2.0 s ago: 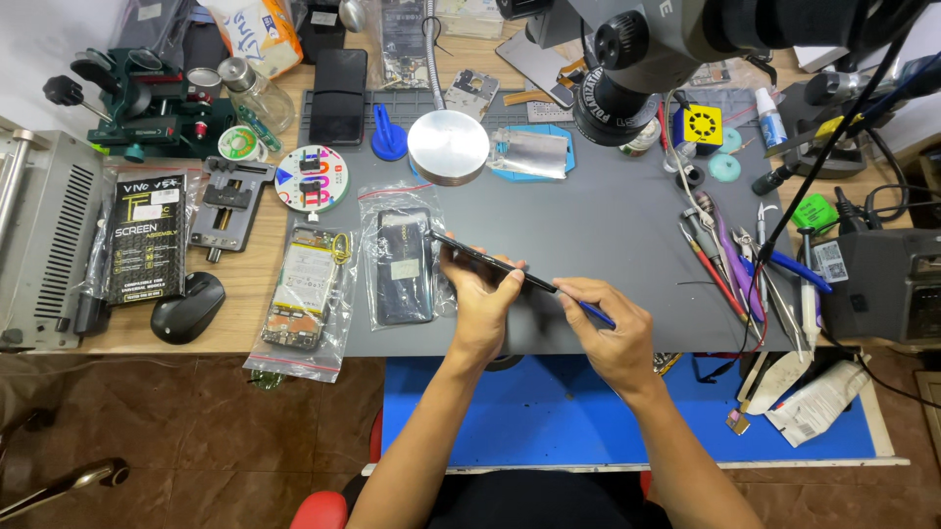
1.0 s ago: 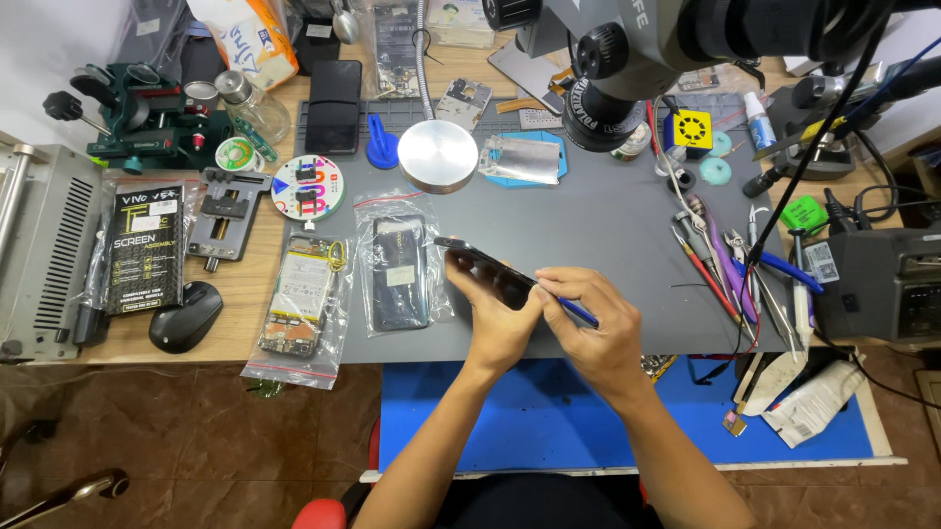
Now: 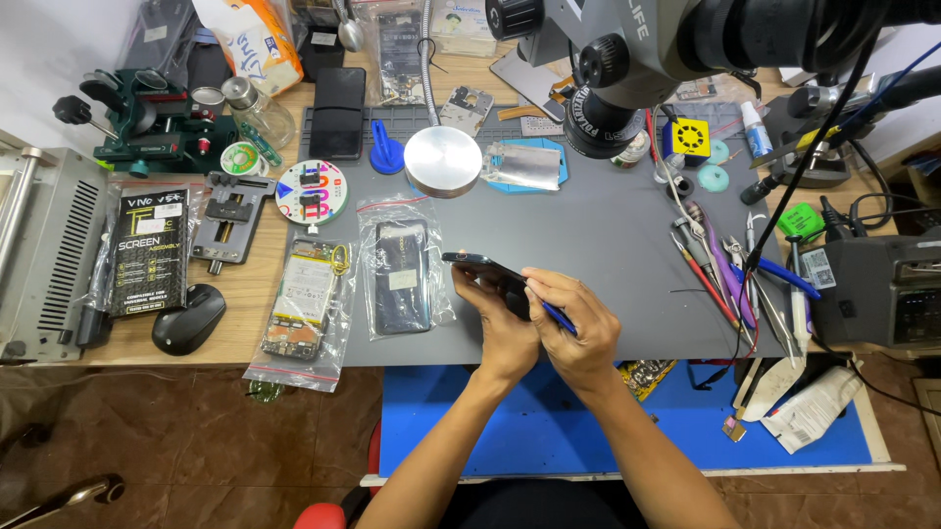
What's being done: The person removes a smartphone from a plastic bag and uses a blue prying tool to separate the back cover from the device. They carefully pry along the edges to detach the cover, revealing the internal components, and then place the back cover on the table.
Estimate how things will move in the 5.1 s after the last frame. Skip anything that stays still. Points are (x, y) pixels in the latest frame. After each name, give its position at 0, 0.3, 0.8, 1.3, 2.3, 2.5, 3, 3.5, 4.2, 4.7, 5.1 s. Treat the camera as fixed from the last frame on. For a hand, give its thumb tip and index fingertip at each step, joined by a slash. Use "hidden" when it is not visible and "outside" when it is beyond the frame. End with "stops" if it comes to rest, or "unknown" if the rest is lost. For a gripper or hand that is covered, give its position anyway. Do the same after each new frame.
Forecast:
black smartphone: (496, 279) (495, 280) (495, 284) (500, 291) (499, 295) (499, 292) (491, 279) (512, 283) (521, 283) (523, 290) (536, 288)
blue prying tool: (557, 316) (555, 311) (565, 314) (564, 320) (561, 320) (551, 324) (598, 342) (594, 305) (590, 308) (596, 312) (593, 316)
left hand: (542, 291)/(463, 258) (542, 297)/(467, 260) (539, 290)/(462, 255) (530, 293)/(492, 273) (531, 291)/(489, 283) (526, 287)/(490, 283) (526, 275)/(465, 256) (540, 281)/(486, 244) (547, 286)/(503, 258) (554, 297)/(511, 245) (563, 296)/(534, 241)
right hand: (527, 288)/(528, 286) (520, 286)/(521, 283) (527, 285)/(528, 283) (527, 290)/(528, 287) (520, 292)/(524, 290) (524, 286)/(522, 285) (560, 312)/(564, 311) (541, 287)/(544, 285) (553, 283)/(555, 279) (547, 298)/(548, 291) (556, 295)/(559, 291)

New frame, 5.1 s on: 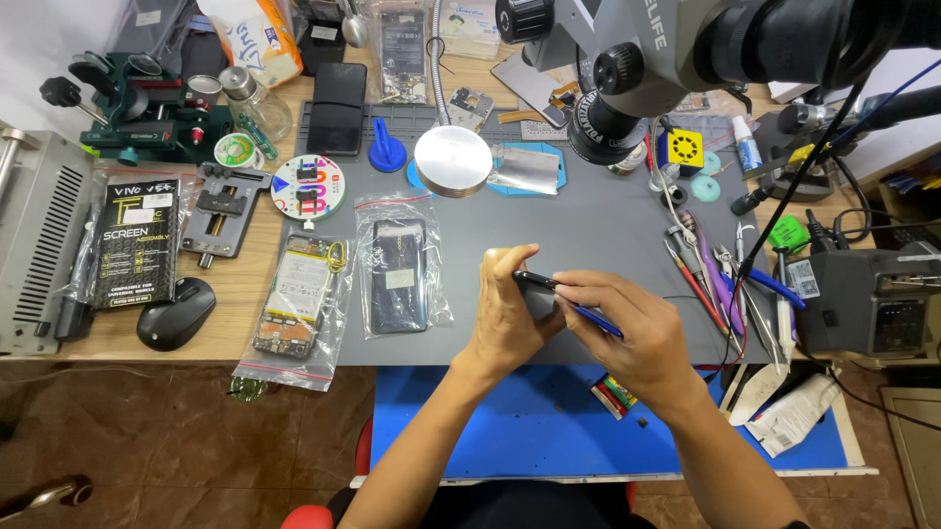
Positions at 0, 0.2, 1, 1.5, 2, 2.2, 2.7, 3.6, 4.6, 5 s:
blue prying tool: (595, 319) (593, 318) (609, 322) (595, 326) (616, 311) (632, 307) (655, 319) (645, 328) (615, 314) (609, 322)
left hand: (561, 299)/(535, 244) (564, 297)/(539, 243) (570, 298)/(554, 246) (569, 296)/(554, 246) (565, 296)/(573, 255) (555, 286)/(589, 261) (602, 306)/(585, 291) (594, 311)/(584, 296) (561, 292)/(511, 240) (567, 302)/(476, 246)
right hand: (559, 297)/(562, 293) (559, 297)/(562, 293) (566, 300)/(573, 295) (557, 302)/(565, 292) (568, 286)/(575, 280) (587, 288)/(595, 286) (608, 301)/(612, 302) (615, 303)/(617, 304) (589, 298)/(589, 299) (583, 305)/(584, 302)

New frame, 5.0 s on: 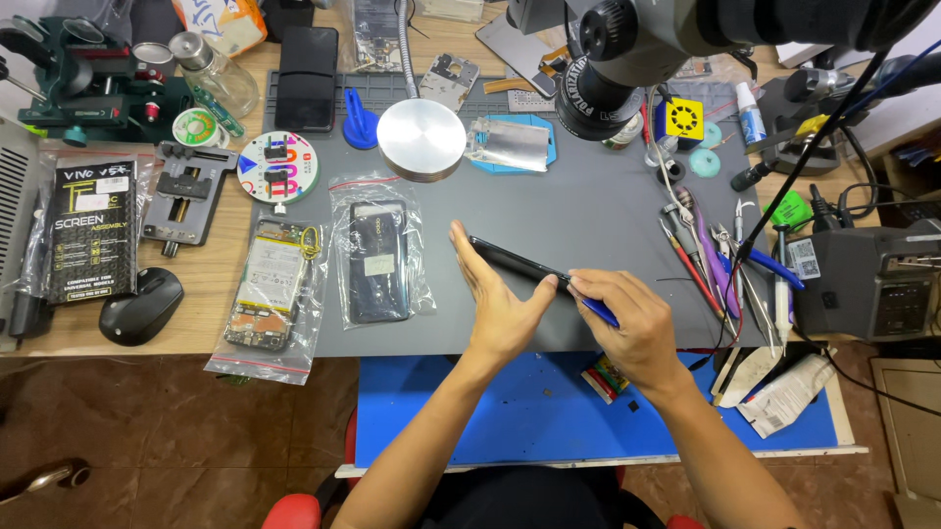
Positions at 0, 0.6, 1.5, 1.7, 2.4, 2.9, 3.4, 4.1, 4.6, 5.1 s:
black smartphone: (526, 269) (527, 267) (526, 275) (525, 271) (525, 277) (486, 264) (467, 260) (476, 248) (488, 247) (498, 252)
blue prying tool: (597, 309) (599, 306) (599, 309) (601, 306) (590, 327) (606, 275) (611, 250) stops
left hand: (555, 285)/(458, 226) (534, 275)/(469, 228) (501, 266)/(472, 236) (497, 259)/(474, 236) (493, 267)/(471, 230) (464, 244)/(438, 209) (452, 234)/(423, 202) (458, 231)/(424, 195) (473, 252)/(422, 198) (455, 248)/(436, 210)
right hand: (571, 289)/(572, 287) (574, 287)/(575, 285) (570, 292)/(572, 292) (571, 287)/(573, 290) (567, 305)/(564, 300) (588, 271)/(605, 242) (494, 323)/(512, 260) (513, 308)/(513, 253) (531, 284)/(531, 243) (545, 284)/(539, 240)

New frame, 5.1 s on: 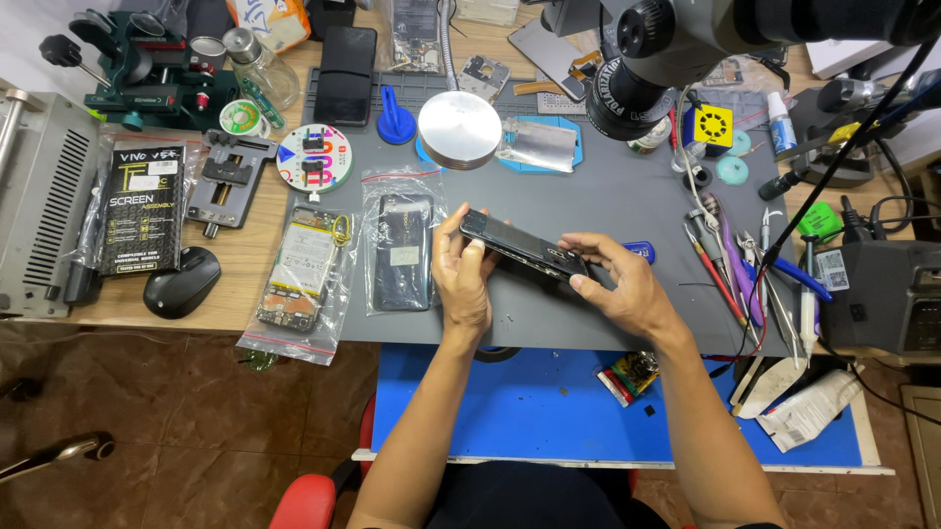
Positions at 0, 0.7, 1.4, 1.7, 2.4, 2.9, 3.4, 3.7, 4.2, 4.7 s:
black smartphone: (523, 248) (523, 252) (524, 255) (524, 254) (511, 244) (516, 244) (494, 236) (521, 244) (539, 245) (545, 246)
blue prying tool: (638, 253) (638, 253) (638, 253) (638, 253) (638, 253) (638, 253) (633, 255) (641, 264) (653, 272) (646, 283)
left hand: (482, 243)/(465, 205) (464, 242)/(465, 213) (457, 245)/(461, 229) (458, 248)/(467, 215) (484, 244)/(435, 201) (497, 252)/(463, 209) (524, 279)/(447, 215) (547, 271)/(541, 243) (553, 273)/(575, 248) (558, 271)/(584, 250)
right hand: (569, 282)/(565, 239) (566, 288)/(562, 243) (566, 292)/(565, 241) (567, 292)/(567, 239) (557, 277)/(556, 231) (566, 280)/(561, 225) (619, 268)/(634, 242) (619, 263)/(626, 253) (617, 263)/(613, 259) (613, 270)/(621, 276)

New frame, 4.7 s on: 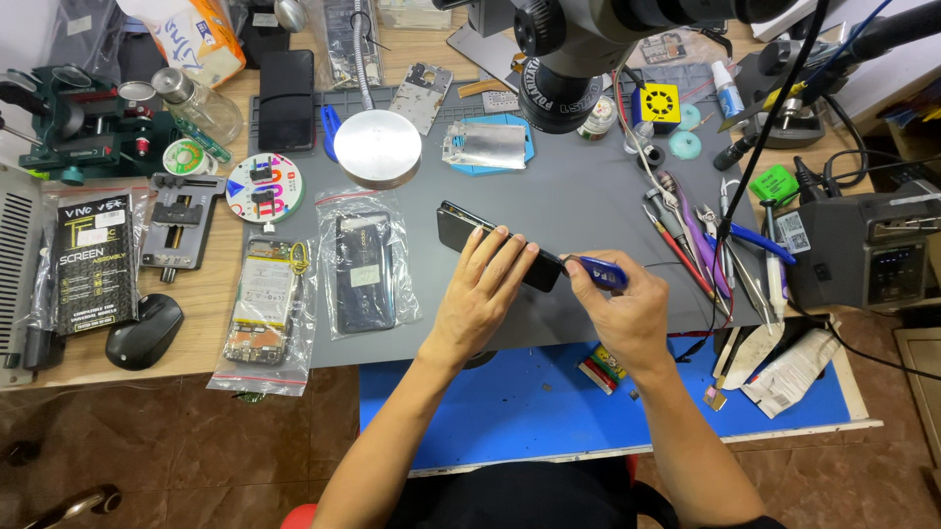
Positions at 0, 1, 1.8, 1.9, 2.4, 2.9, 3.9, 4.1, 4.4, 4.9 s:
black smartphone: (500, 247) (498, 246) (472, 250) (472, 250) (475, 248) (479, 252) (493, 253) (492, 258) (468, 248) (461, 249)
left hand: (518, 270)/(537, 246) (517, 266)/(536, 242) (510, 266)/(475, 245) (509, 265)/(477, 246) (510, 265)/(487, 245) (511, 269)/(480, 247) (492, 258)/(456, 226) (497, 260)/(450, 223) (506, 264)/(448, 222) (503, 265)/(437, 220)
right hand: (567, 263)/(575, 268) (579, 259)/(582, 268) (522, 274)/(513, 270) (525, 277)/(515, 274) (527, 281)/(525, 274) (539, 285)/(523, 277) (519, 286)/(503, 246) (508, 259)/(495, 235) (481, 262)/(473, 254) (482, 263)/(473, 255)

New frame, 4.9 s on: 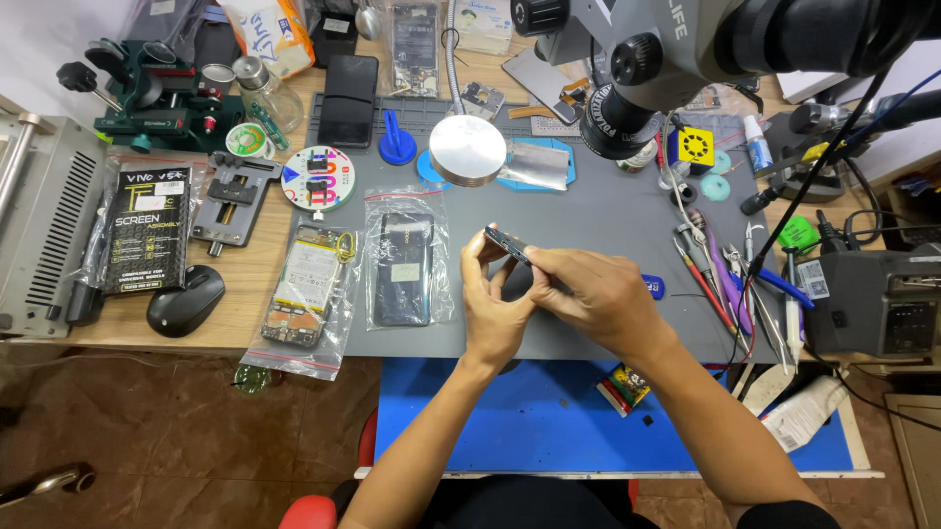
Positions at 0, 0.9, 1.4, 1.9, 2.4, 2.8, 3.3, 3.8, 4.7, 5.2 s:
black smartphone: (515, 254) (514, 250) (511, 253) (515, 249) (511, 250) (508, 247) (518, 252) (504, 263) (482, 261) (492, 264)
left hand: (551, 275)/(491, 226) (544, 279)/(478, 221) (498, 257)/(466, 215) (497, 258)/(476, 219) (489, 250)/(470, 216) (486, 248)/(467, 216) (492, 273)/(482, 224) (448, 240)/(508, 238) (452, 249)/(494, 226) (474, 262)/(484, 237)
right hand: (535, 269)/(529, 261) (560, 286)/(557, 234) (557, 295)/(545, 234) (562, 290)/(552, 234) (564, 271)/(554, 236) (564, 265)/(552, 234) (560, 300)/(556, 232) (565, 274)/(548, 210) (538, 271)/(542, 269) (518, 291)/(531, 253)

